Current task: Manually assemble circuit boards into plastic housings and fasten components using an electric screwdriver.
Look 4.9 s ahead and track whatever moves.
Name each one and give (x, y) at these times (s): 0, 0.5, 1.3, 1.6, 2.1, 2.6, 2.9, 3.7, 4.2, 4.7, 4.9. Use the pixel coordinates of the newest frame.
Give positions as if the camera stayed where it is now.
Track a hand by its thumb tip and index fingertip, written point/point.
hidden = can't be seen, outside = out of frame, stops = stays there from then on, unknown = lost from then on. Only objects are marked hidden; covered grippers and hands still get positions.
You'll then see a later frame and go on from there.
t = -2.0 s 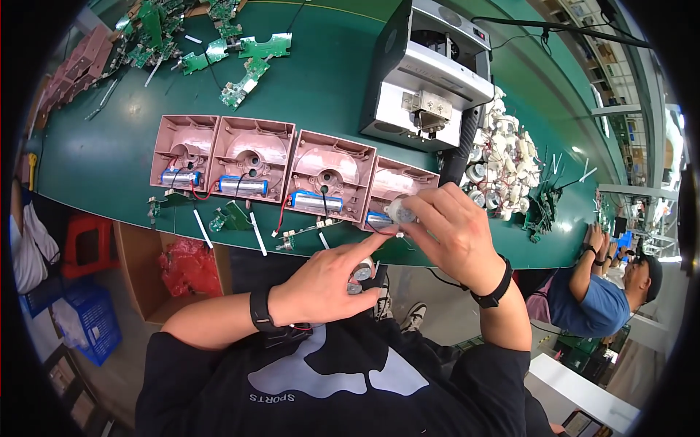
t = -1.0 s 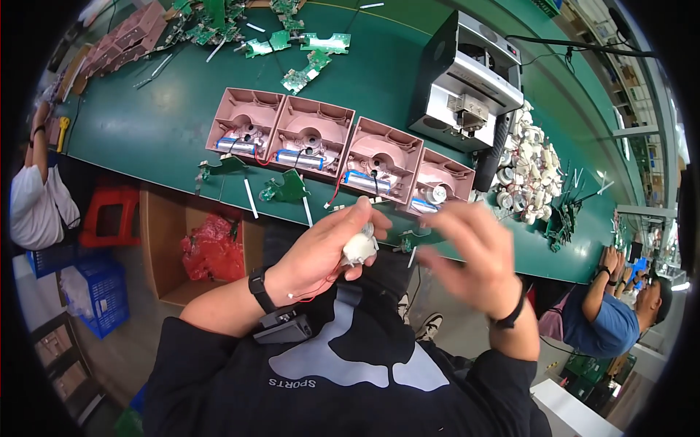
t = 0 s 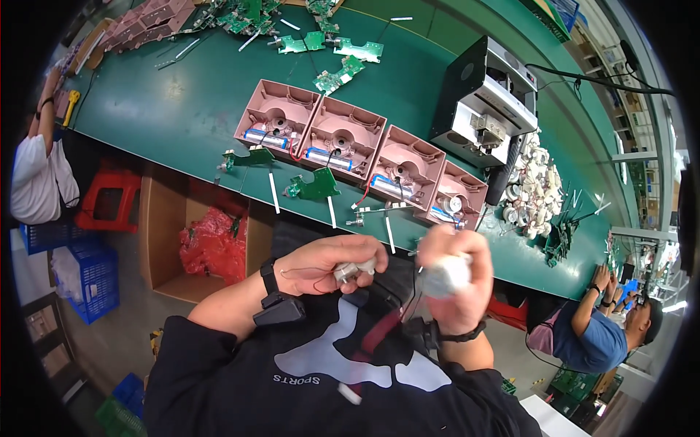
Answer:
small white and silver motor: (445, 275) (380, 258) (412, 176) (405, 175) (399, 174) (406, 176) stops
small white and silver motor: hidden hidden hidden hidden hidden (342, 226) (335, 240) (348, 143) stops
small white and silver motor: hidden hidden hidden hidden hidden (318, 250) (318, 261) hidden hidden (268, 198) (272, 197)
left hand: (371, 242)/(384, 259) (366, 251)/(386, 252) (380, 252)/(385, 196) (379, 249)/(386, 208) (380, 249)/(384, 212) (336, 215)/(354, 212) (319, 214)/(355, 247) (320, 200)/(322, 170) (304, 212)/(320, 179) (225, 158)/(275, 150) (235, 163)/(297, 153)
right hand: (465, 283)/(437, 239) (385, 272)/(393, 241) (426, 188)/(421, 164) (419, 186)/(411, 168) (423, 197)/(405, 179) (352, 242)/(329, 210) (348, 253)/(329, 217) (351, 149)/(352, 126) (350, 151)/(345, 130) (329, 193)/(301, 173) (297, 218)/(266, 203)

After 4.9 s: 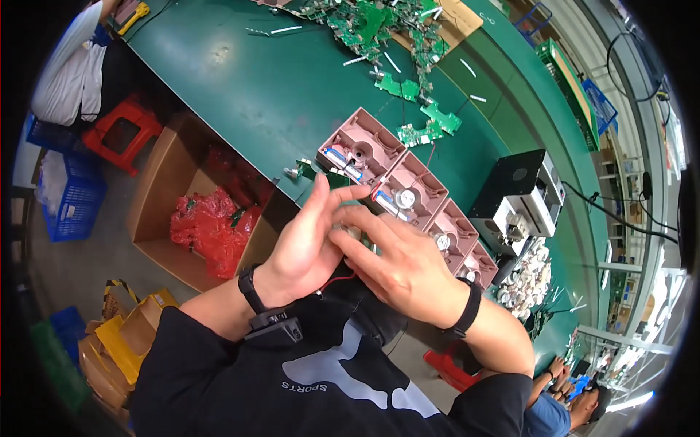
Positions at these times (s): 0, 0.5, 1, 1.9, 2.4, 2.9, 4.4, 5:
pair of pink plastic housings: (386, 173) (386, 173) (373, 160) (365, 179) (360, 182) (379, 182) (381, 192) (380, 191)
black electric screwdriver: (513, 262) (513, 262) (513, 262) (513, 262) (513, 262) (513, 262) (597, 272) (567, 320)
small white and silver motor: (339, 225) (348, 226) (377, 162) (351, 154) (350, 158) (362, 175) stops
left hand: (314, 179)/(371, 193) (346, 244)/(354, 199) (339, 156)/(355, 137) (330, 186)/(337, 168) (325, 187)/(335, 169) (327, 157)/(329, 114) (343, 172)/(350, 119) (341, 171)/(350, 119)
right hand: (357, 253)/(341, 233) (354, 242)/(355, 217) (392, 172)/(393, 150) (373, 162)/(364, 150) (374, 172)/(366, 164) (514, 274)/(519, 261) (613, 256)/(604, 245) (582, 317)/(577, 299)

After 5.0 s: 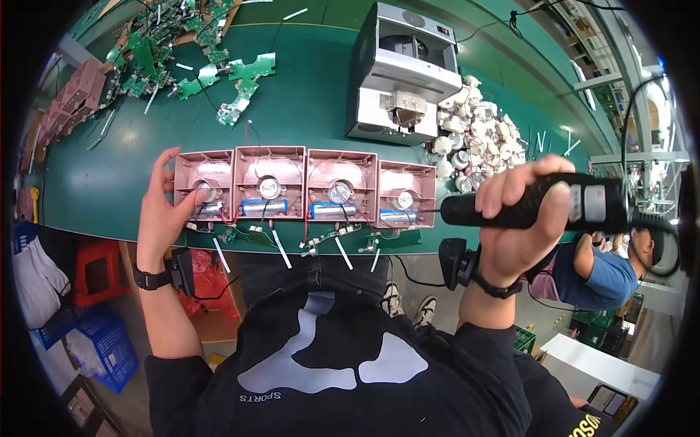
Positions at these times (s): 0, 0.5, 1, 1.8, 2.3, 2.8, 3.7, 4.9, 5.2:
black electric screwdriver: (536, 203) (512, 199) (500, 194) (517, 146) (486, 197) (476, 187) (466, 191) (437, 184) (449, 172)
right hand: (564, 185)/(540, 156) (518, 183)/(513, 163) (495, 175)/(493, 160) (536, 117)/(508, 98) (482, 191)/(474, 161) (471, 187)/(466, 152) (468, 194)/(451, 143) (420, 186)/(420, 147) (432, 175)/(422, 136)

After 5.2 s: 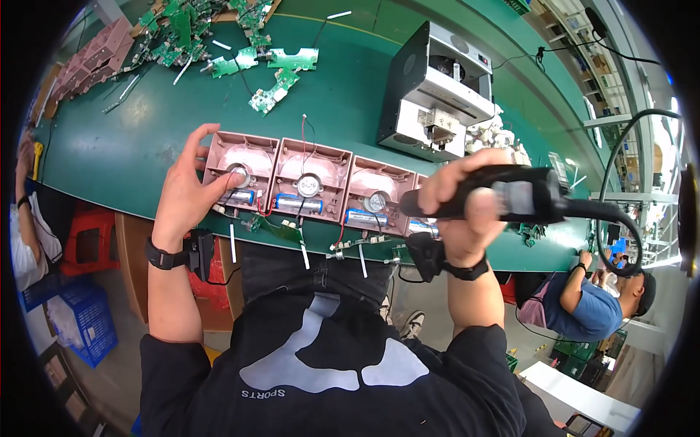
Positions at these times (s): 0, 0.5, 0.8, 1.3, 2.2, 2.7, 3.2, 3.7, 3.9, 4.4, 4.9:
black electric screwdriver: (489, 196) (532, 137) (481, 203) (451, 190) (529, 151) (390, 162) (416, 170) (533, 112) (504, 147) (329, 130) (369, 140)
right hand: (480, 196)/(467, 159) (559, 112)/(526, 100) (478, 215)/(460, 151) (418, 191)/(424, 153) (567, 124)/(532, 108) (350, 152)/(363, 120) (360, 163)/(383, 131) (552, 84)/(529, 84) (544, 108)/(495, 97) (274, 133)/(293, 106) (310, 126)/(329, 106)

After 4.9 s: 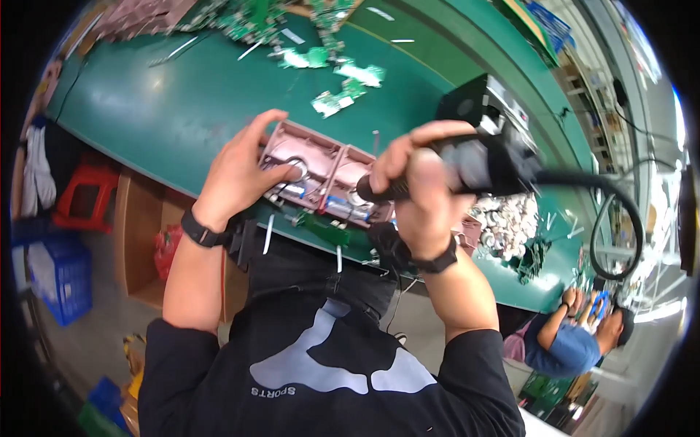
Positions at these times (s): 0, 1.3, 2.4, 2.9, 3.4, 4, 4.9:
pair of pink plastic housings: (330, 178) (308, 163) (327, 175) (328, 177) (300, 178) (317, 171) (331, 175)
black electric screwdriver: (454, 169) (384, 116) (557, 179) (480, 148) (352, 92) (409, 73) (497, 119)
left hand: (297, 174)/(285, 117) (298, 169)/(283, 114) (284, 158)/(280, 113) (279, 141)/(286, 118) (289, 142)/(295, 120) (285, 143)/(290, 123) (307, 184)/(298, 166)
right hand: (416, 147)/(420, 132) (314, 120)/(328, 104) (583, 164)/(564, 155) (537, 132)/(426, 71) (265, 94)/(275, 85) (353, 26)/(351, 40) (508, 109)/(497, 112)

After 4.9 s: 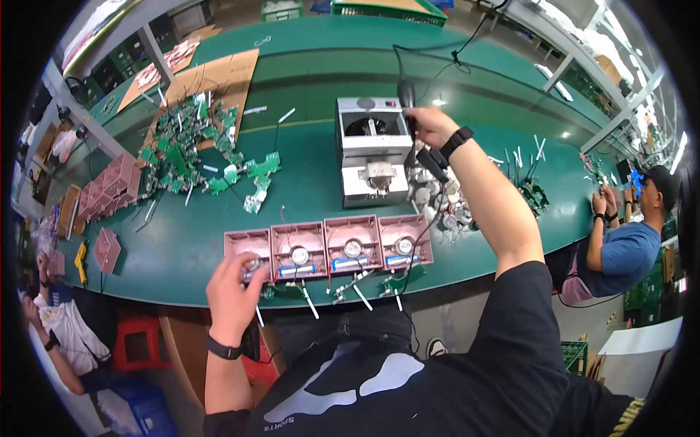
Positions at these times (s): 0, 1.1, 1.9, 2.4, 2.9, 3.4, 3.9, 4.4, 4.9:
pair of pink plastic housings: (275, 252) (274, 253) (264, 266) (250, 271) (248, 290) (233, 317) (227, 119) (306, 80) (364, 85)
pair of pink plastic housings: (378, 241) (375, 247) (365, 249) (367, 251) (383, 271) (403, 288) (517, 128) (476, 95) (421, 91)
black electric screwdriver: (409, 113) (412, 172) stops
small white and silver motor: (404, 246) hidden hidden (405, 258) (421, 279) hidden hidden hidden hidden
small white and silver motor: (352, 249) (352, 249) (342, 255) (342, 269) (363, 293) (404, 304) (505, 131) (472, 96) (411, 90)
small white and silver motor: (300, 256) (300, 256) (289, 270) (272, 280) (269, 306) (248, 338) (245, 125) (319, 79) (373, 86)
small white and silver motor: (252, 268) (252, 268) (239, 271) (223, 284) (219, 310) hidden hidden hidden hidden
left hand: (260, 267)/(250, 258) (275, 263)/(268, 267) (266, 275)/(260, 279) (251, 286)/(248, 287) (245, 311)/(243, 312) (228, 337)/(226, 338) (209, 135)/(204, 142) (305, 77)/(292, 82) (364, 81)/(353, 84)
right hand: (401, 100)/(398, 109) (387, 239)/(408, 236) (366, 258)/(383, 267) (371, 268)/(379, 278) (388, 283)/(392, 292) (419, 298)/(426, 307) (528, 139)/(538, 151) (485, 95)/(493, 95) (423, 90)/(433, 94)

